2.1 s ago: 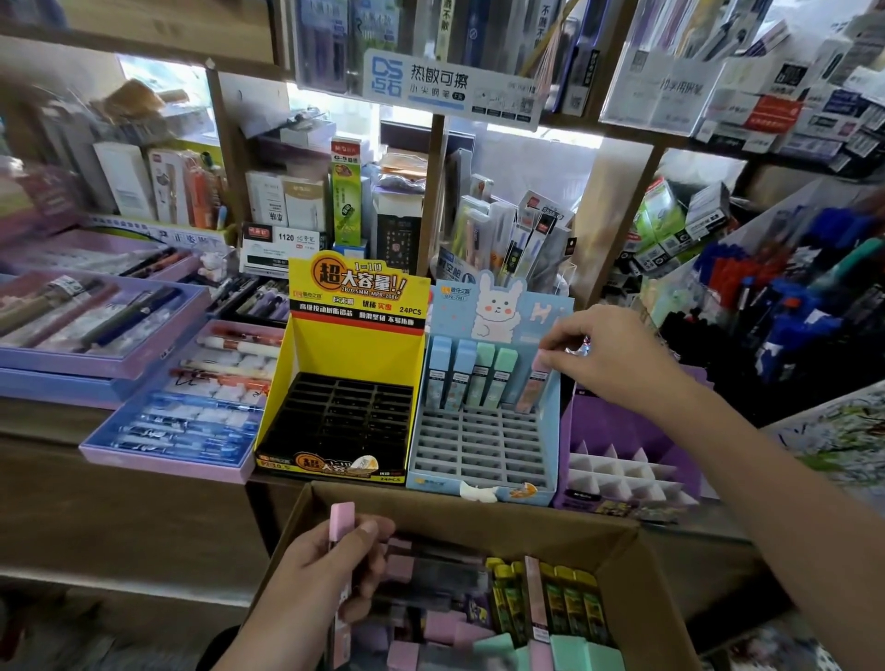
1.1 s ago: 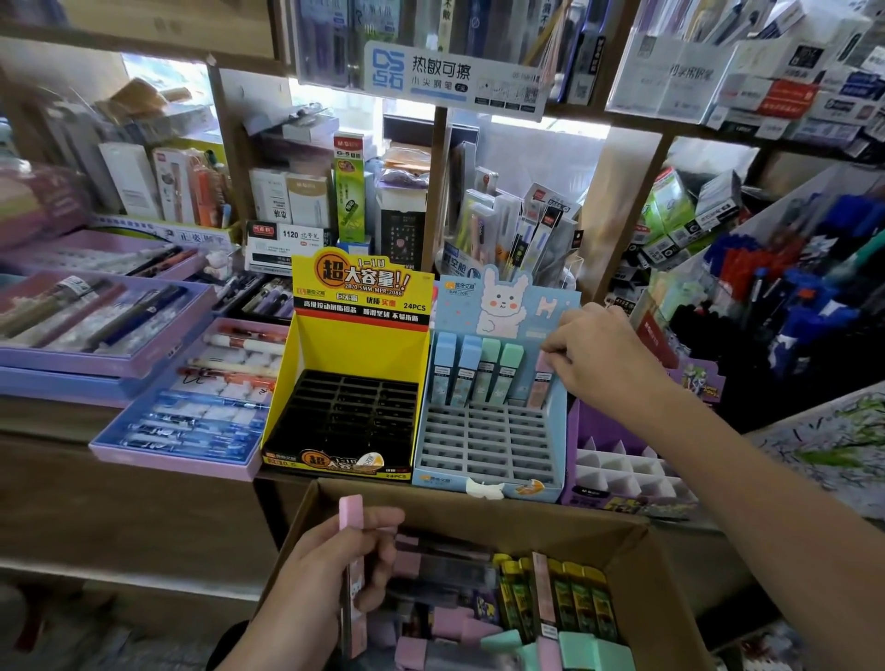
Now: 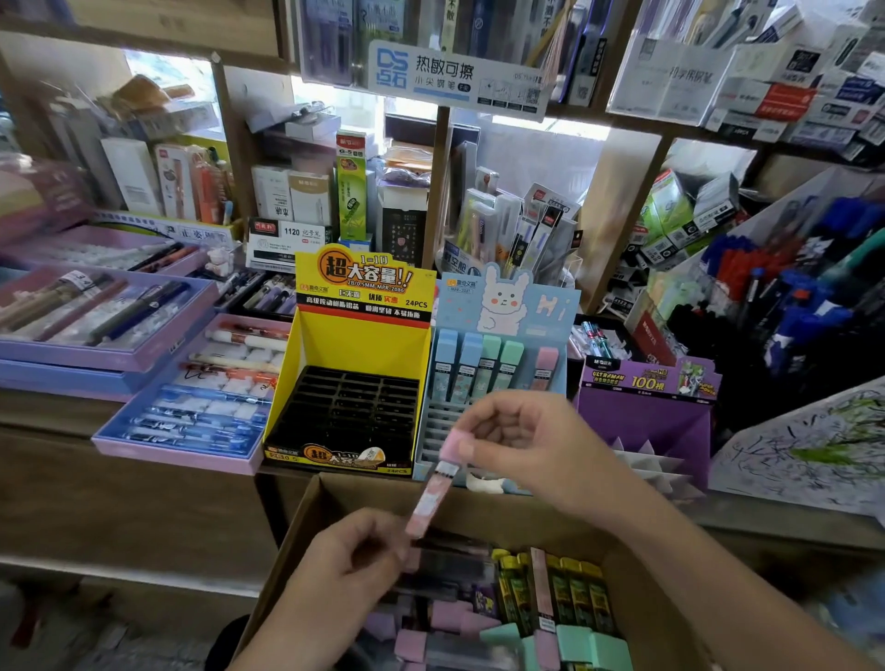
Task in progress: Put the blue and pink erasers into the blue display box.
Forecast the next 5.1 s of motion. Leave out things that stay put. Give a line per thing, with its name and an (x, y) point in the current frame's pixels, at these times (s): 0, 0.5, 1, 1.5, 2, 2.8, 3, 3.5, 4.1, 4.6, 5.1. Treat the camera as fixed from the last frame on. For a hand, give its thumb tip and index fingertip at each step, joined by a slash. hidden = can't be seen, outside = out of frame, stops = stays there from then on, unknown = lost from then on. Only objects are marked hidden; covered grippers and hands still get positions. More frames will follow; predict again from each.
pink eraser stick: (438, 483) (542, 374) (533, 363) (526, 372) stops
pink eraser stick: hidden hidden hidden hidden hidden (433, 563) (432, 563) (437, 580) (442, 593) (453, 574) (449, 569)
pink eraser stick: hidden hidden hidden hidden hidden hidden hidden hidden (425, 566) (421, 563) (407, 548)
left hand: (403, 559)/(412, 562) (419, 593)/(421, 573) (412, 600)/(422, 579) (410, 606)/(414, 603) (420, 604)/(420, 599) (402, 605)/(405, 550) (403, 598)/(400, 534) (387, 601)/(385, 538) (390, 606)/(399, 538) (397, 591)/(395, 536) (439, 543)/(446, 571)
right hand: (460, 446)/(458, 438) (550, 342)/(548, 340) (542, 334)/(543, 328) (535, 347)/(533, 342) (532, 349)/(529, 345) (458, 560)/(444, 522) (459, 574)/(451, 530) (460, 591)/(450, 549) (443, 606)/(450, 553) (454, 593)/(450, 578) (423, 573)/(395, 558)

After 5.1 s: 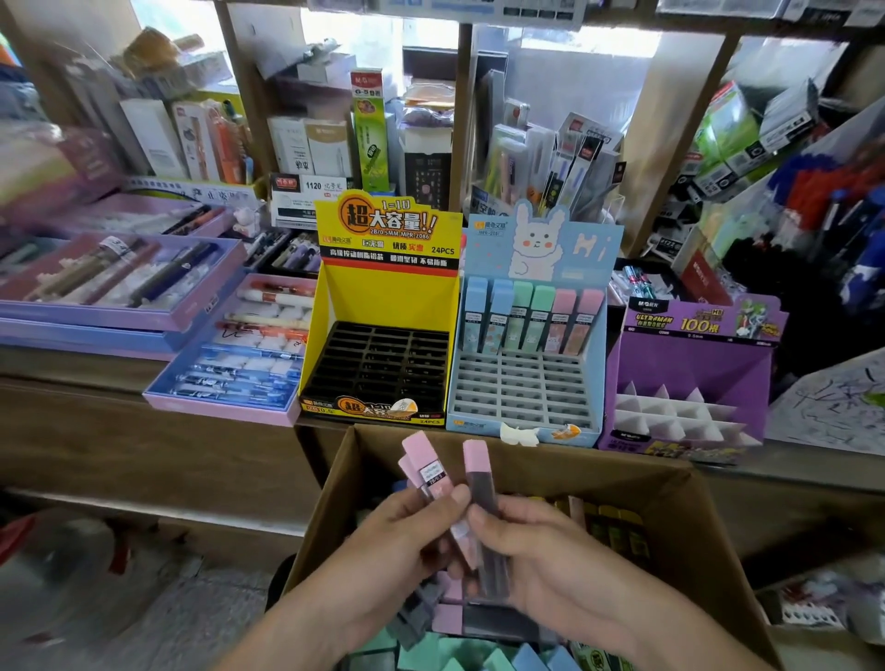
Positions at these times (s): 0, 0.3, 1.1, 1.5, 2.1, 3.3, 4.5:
pink eraser stick: (484, 515) (476, 510) (546, 421) (584, 333) (580, 326) (578, 330) hidden
pink eraser stick: (441, 494) (422, 480) (412, 482) (412, 479) (411, 477) (413, 477) (513, 371)
pink eraser stick: (425, 499) (405, 484) (396, 478) (395, 477) (394, 479) (396, 478) (403, 491)
left hand: (473, 489)/(481, 516) (445, 473)/(469, 473) (431, 464)/(452, 481) (430, 468)/(443, 477) (423, 467)/(438, 475) (420, 466)/(443, 477) (420, 464)/(445, 469)
right hand: (459, 518)/(431, 503) (457, 499)/(430, 496) (554, 395)/(556, 377) (591, 291)/(592, 286) (586, 299)/(591, 294) (596, 301)/(586, 302) (534, 339)/(534, 327)

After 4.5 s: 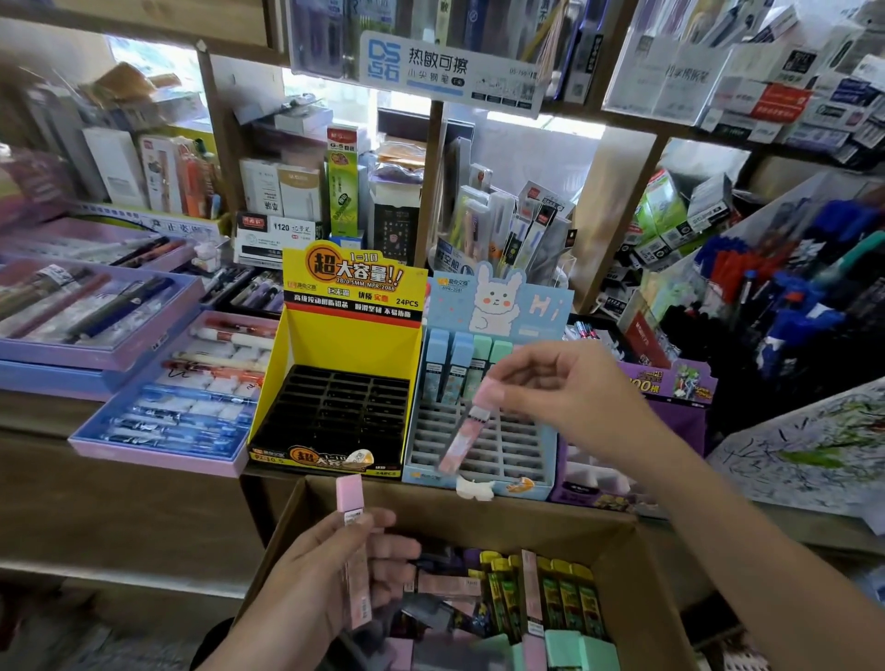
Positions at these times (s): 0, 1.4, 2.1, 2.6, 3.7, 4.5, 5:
pink eraser stick: (470, 426) (516, 384) stops
pink eraser stick: (354, 551) (357, 555) (389, 513) (488, 411) (546, 389) stops
pink eraser stick: (444, 587) (444, 587) (444, 587) (444, 587) (444, 587) (435, 585) (417, 579)
left hand: (374, 521)/(400, 525) (376, 527)/(403, 540) (404, 494)/(420, 498) (497, 411)/(505, 427) (536, 395)/(544, 390) (402, 563)/(405, 532) (333, 656)/(365, 588)
right hand: (491, 395)/(492, 384) (519, 356)/(522, 354) (525, 548)/(516, 547) (535, 603)/(538, 606) (542, 597)/(541, 604) (483, 610)/(473, 581) (415, 621)/(422, 572)

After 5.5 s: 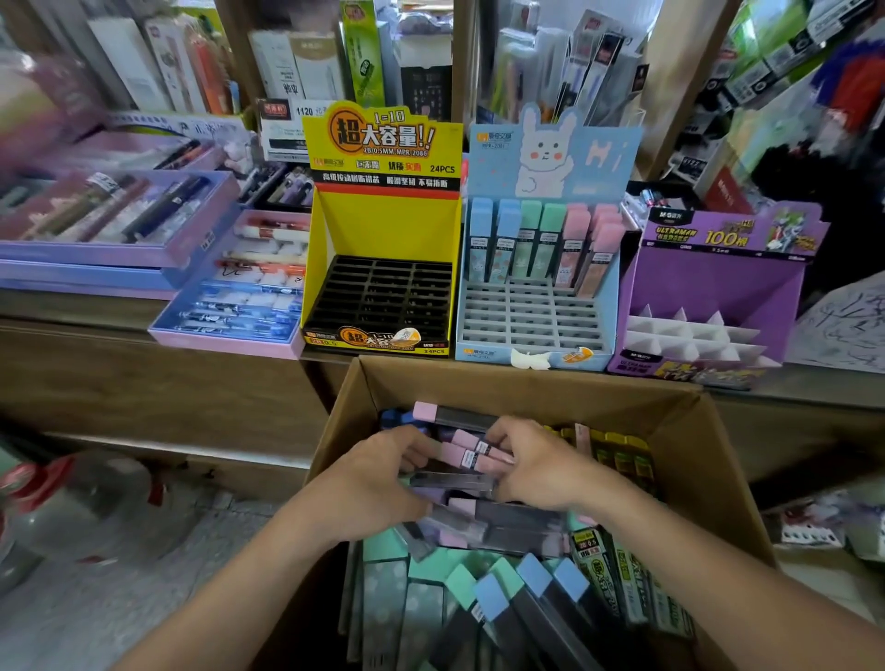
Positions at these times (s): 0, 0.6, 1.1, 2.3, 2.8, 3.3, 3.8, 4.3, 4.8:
pink eraser stick: (481, 448) (509, 436) (522, 416) (592, 236) (575, 239) (568, 244) (563, 207) stops
pink eraser stick: (473, 461) (488, 437) (478, 439) (419, 437) (416, 436) (418, 436) (424, 429) (429, 427) (567, 262)
green-capped eraser stick: (445, 481) (463, 431) (452, 439) (395, 430) (393, 431) (393, 431) (394, 425) stops
left hand: (429, 507)/(442, 453) (478, 426)/(492, 420) (473, 409)/(498, 406) (424, 411)/(437, 399) (421, 409)/(435, 398) (423, 409)/(434, 398) (427, 404)/(440, 392) (432, 405)/(444, 395) (414, 392)/(436, 402)
right hand: (488, 493)/(483, 442) (486, 463)/(476, 450) (503, 400)/(478, 407) (615, 210)/(616, 200) (597, 219)/(592, 217) (598, 224)/(580, 214) (524, 291)/(509, 285) (451, 374)/(448, 363) (599, 226)/(596, 214)

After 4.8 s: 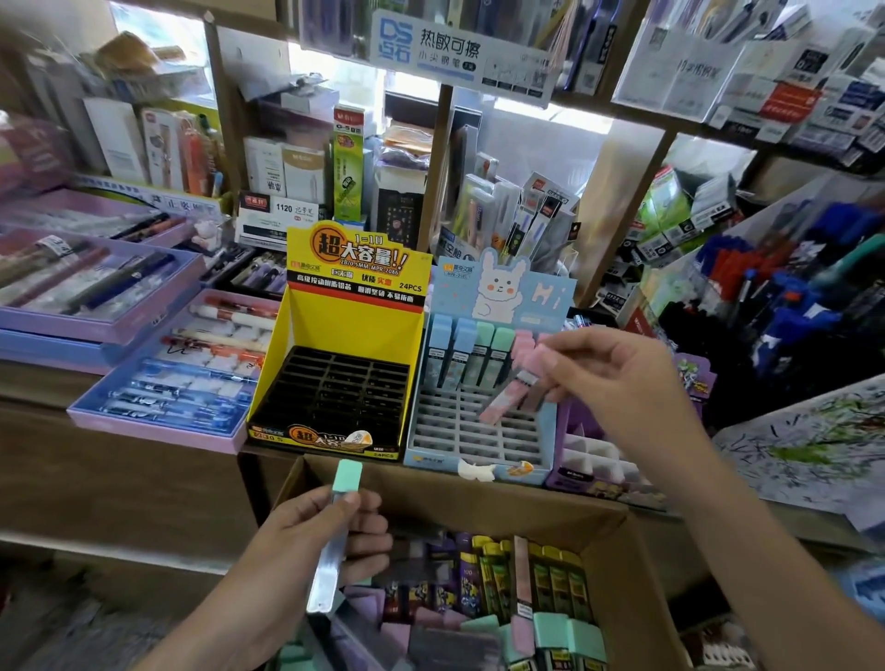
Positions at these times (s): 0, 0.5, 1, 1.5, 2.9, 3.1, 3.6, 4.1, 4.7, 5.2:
pink eraser stick: (516, 387) (545, 385) (525, 388) stops
green-capped eraser stick: (333, 535) (333, 538) (334, 539) (340, 540) (499, 366) stops
left hand: (361, 501)/(382, 513) (360, 508)/(379, 516) (360, 506)/(382, 511) (362, 502)/(389, 510) (498, 360)/(499, 369) (497, 355)/(490, 376) (497, 348)/(486, 369) (487, 360)/(487, 376) (449, 470)/(461, 453) (360, 654)/(380, 586)
right hand: (543, 362)/(541, 351) (568, 363)/(558, 353) (541, 365)/(533, 353) (544, 368)/(533, 354) (514, 579)/(502, 545) (516, 581)/(503, 541) (514, 580)/(502, 546) (514, 580)/(503, 540) (495, 580)/(490, 528) (451, 647)/(459, 613)

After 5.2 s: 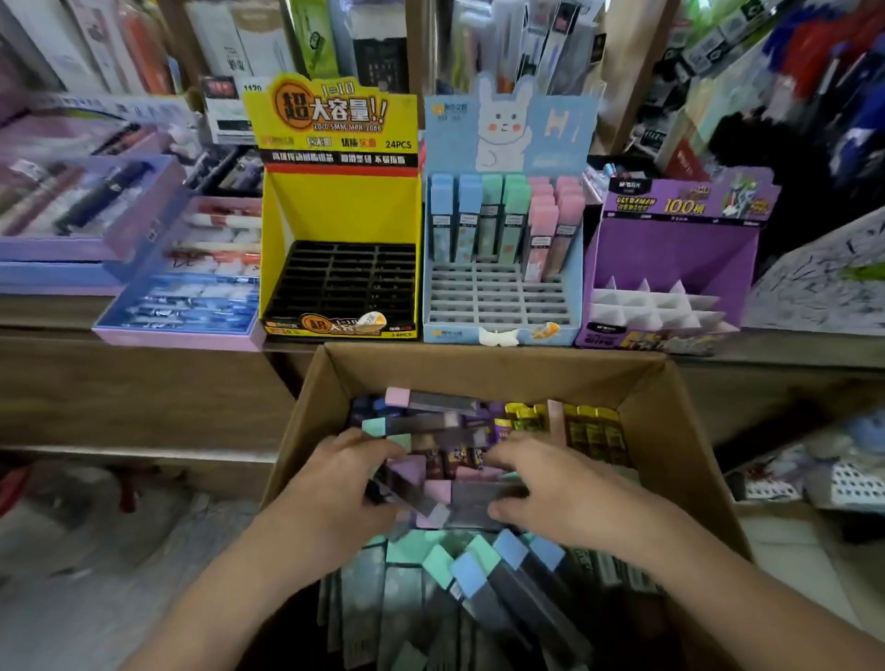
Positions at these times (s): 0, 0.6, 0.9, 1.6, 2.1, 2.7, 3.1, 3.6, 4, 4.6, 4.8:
pink eraser stick: (477, 493) (470, 491) (471, 491) (478, 454) (454, 469) (476, 404) (456, 384) (523, 324) (561, 274) (569, 234) (570, 235)
pink eraser stick: hidden hidden hidden (466, 475) (442, 486) (457, 416) (434, 394) (395, 377) (388, 389) stops
green-capped eraser stick: (405, 493) (420, 502) (422, 507) (438, 498) (421, 496) (438, 427) (407, 398) (372, 372) (366, 379) (372, 385) (372, 386)
left hand: (405, 505)/(416, 451) (408, 495)/(426, 443) (418, 513)/(439, 460) (402, 490)/(432, 462) (422, 490)/(425, 444) (434, 412)/(450, 407) (434, 374)/(458, 364) (399, 352)/(422, 366) (393, 364)/(409, 375) (396, 362)/(418, 383) (396, 364)/(418, 383)
right hand: (489, 495)/(495, 468) (485, 505)/(493, 481) (474, 533)/(468, 477) (487, 490)/(477, 458) (442, 528)/(450, 476) (450, 442)/(434, 411) (437, 393)/(417, 352) (525, 285)/(493, 292) (577, 256)/(577, 229) (585, 211)/(584, 196) (583, 211)/(584, 200)

